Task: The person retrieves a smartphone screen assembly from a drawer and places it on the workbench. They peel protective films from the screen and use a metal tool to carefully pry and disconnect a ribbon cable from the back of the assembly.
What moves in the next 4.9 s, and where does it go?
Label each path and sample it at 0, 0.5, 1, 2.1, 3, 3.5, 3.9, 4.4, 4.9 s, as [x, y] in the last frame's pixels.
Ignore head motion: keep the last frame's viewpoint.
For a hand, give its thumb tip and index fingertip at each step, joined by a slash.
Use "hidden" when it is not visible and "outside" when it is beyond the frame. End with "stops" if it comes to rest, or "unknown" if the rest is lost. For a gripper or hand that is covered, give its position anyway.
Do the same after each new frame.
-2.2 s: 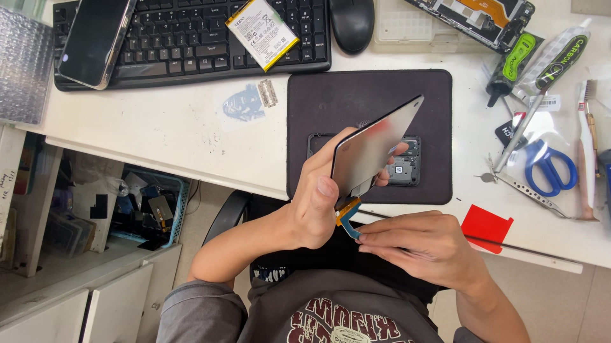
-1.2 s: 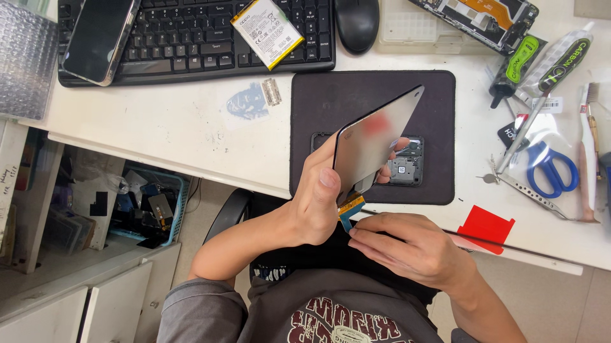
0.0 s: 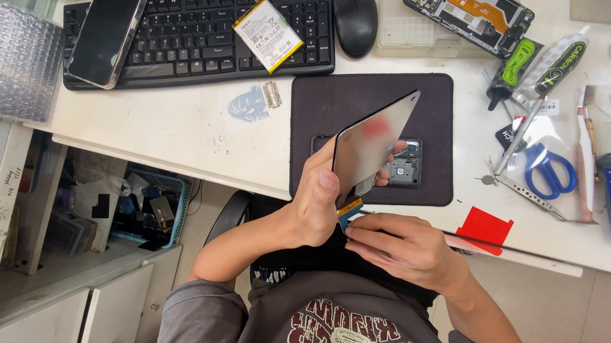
smartphone screen assembly with ribbon cable: [369, 148] [367, 148] [363, 143] [360, 143] [328, 159] [329, 167] stops
left hand: [323, 176]/[381, 133] [321, 177]/[381, 136] [316, 172]/[381, 134] [313, 172]/[380, 141] [291, 195]/[372, 154] [296, 202]/[373, 151] [298, 202]/[372, 146] [299, 204]/[378, 156] [298, 204]/[372, 149]
right hand: [351, 247]/[353, 232] [351, 246]/[352, 232] [352, 250]/[353, 232] [358, 248]/[361, 235] [386, 244]/[383, 231] [386, 242]/[384, 231] [387, 237]/[384, 229] stops

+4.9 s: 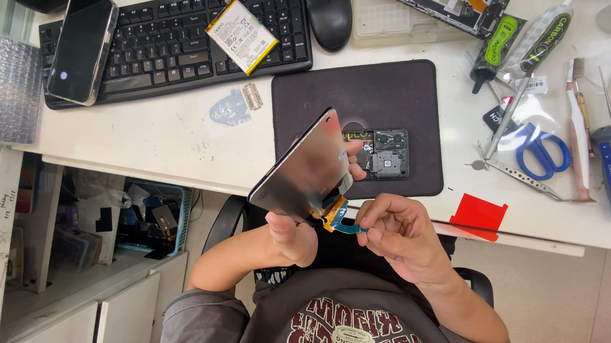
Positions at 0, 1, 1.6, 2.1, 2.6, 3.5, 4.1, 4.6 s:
smartphone screen assembly with ribbon cable: [307, 170] [310, 161] [305, 156] [330, 128] [350, 112] [345, 109] [322, 96] [282, 136]
black phone housing frame: [357, 155] [357, 155] [357, 155] [357, 155] [357, 155] [357, 155] [357, 155] [395, 123]
left hand: [265, 215]/[345, 148] [254, 217]/[340, 138] [257, 204]/[340, 141] [284, 167]/[361, 119] [308, 144]/[376, 112] [301, 107]/[381, 103] [290, 56]/[347, 74] [234, 84]/[310, 120]
right hand: [374, 233]/[369, 225] [355, 235]/[350, 230] [359, 241]/[350, 227] [357, 226]/[353, 209] [364, 210]/[362, 201] [359, 204]/[363, 196] [387, 149]/[390, 102] [381, 148]/[375, 89]

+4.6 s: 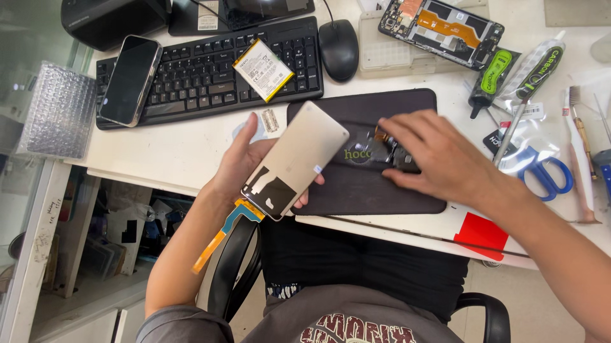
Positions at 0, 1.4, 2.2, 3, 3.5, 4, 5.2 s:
smartphone screen assembly with ribbon cable: [295, 161] [346, 150] [377, 185] [380, 177] [380, 176] [384, 176] [383, 172]
black phone housing frame: [401, 152] [384, 134] stops
left hand: [255, 114]/[321, 147] [324, 186]/[340, 170] [344, 218]/[346, 182] [346, 223]/[350, 180] [347, 228]/[351, 180] [346, 225]/[351, 183] [350, 224]/[352, 176]
right hand: [388, 175]/[383, 121] [379, 155]/[385, 145] [355, 214]/[354, 202] [352, 217]/[354, 205] [354, 216]/[352, 203] [360, 219]/[355, 205] [358, 218]/[356, 204]

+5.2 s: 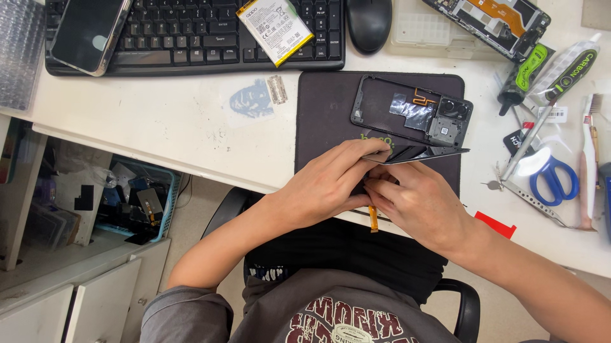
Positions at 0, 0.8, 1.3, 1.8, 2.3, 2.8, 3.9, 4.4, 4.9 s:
smartphone screen assembly with ribbon cable: [412, 154] [414, 154] [414, 155] [413, 155] [414, 155] [414, 154] [415, 155] [405, 162] [399, 157]
right hand: [374, 201]/[374, 186] [375, 200]/[375, 187] [376, 197]/[373, 184] [375, 200]/[374, 187] [391, 201]/[379, 183] [381, 201]/[378, 189] [385, 200]/[378, 188] [412, 209]/[408, 191] [556, 240]/[574, 228]

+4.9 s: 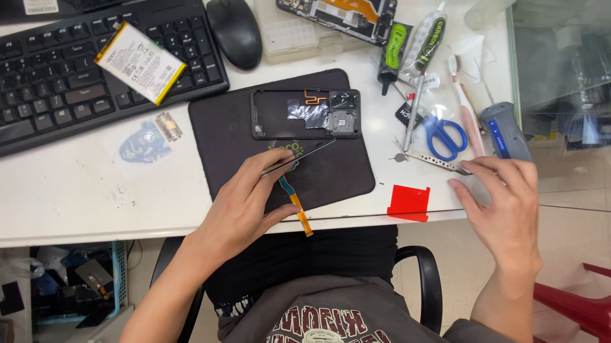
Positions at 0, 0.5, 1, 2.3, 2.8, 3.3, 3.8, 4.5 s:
curved metal tweezers: [440, 163] [473, 179] [485, 199] [324, 206] stops
right hand: [460, 183]/[468, 168] [499, 192]/[509, 189] [496, 181]/[490, 184] [308, 208]/[301, 197] stops

